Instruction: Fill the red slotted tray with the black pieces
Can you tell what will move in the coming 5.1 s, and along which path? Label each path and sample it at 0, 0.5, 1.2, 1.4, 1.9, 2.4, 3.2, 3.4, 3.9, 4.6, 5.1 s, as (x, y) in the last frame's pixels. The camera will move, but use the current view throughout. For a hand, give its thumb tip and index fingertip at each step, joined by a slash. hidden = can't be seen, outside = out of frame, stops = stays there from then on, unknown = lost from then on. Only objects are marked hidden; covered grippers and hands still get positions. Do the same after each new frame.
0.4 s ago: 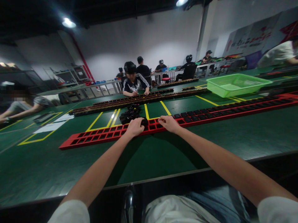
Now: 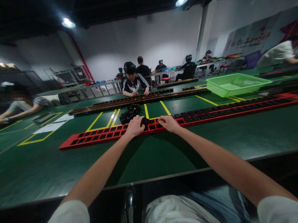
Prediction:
left hand: (143, 124)/(145, 117) (144, 124)/(148, 118) (144, 123)/(147, 118) (144, 123)/(147, 118) (144, 124)/(147, 118) (144, 124)/(147, 119) (144, 124)/(145, 121) (143, 124)/(145, 121) (143, 124)/(145, 122) stops

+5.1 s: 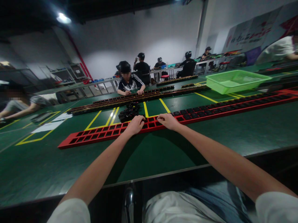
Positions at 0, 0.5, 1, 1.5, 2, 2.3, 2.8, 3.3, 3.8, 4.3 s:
left hand: (143, 121)/(145, 121) (145, 122)/(146, 117) (145, 121)/(144, 116) (141, 119)/(139, 119) (139, 119)/(138, 114) (136, 118)/(135, 113) (138, 120)/(140, 118) (139, 122)/(139, 117) (139, 122)/(140, 119) (127, 119)/(126, 115)

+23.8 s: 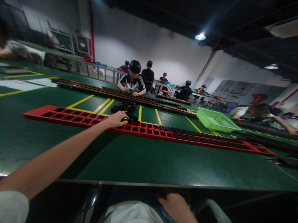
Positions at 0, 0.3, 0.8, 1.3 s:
black plastic piece: hidden hidden (136, 119) (152, 119)
right hand: (156, 196)/(153, 190) (136, 168)/(132, 160) (134, 116)/(137, 115) (151, 122)/(149, 118)

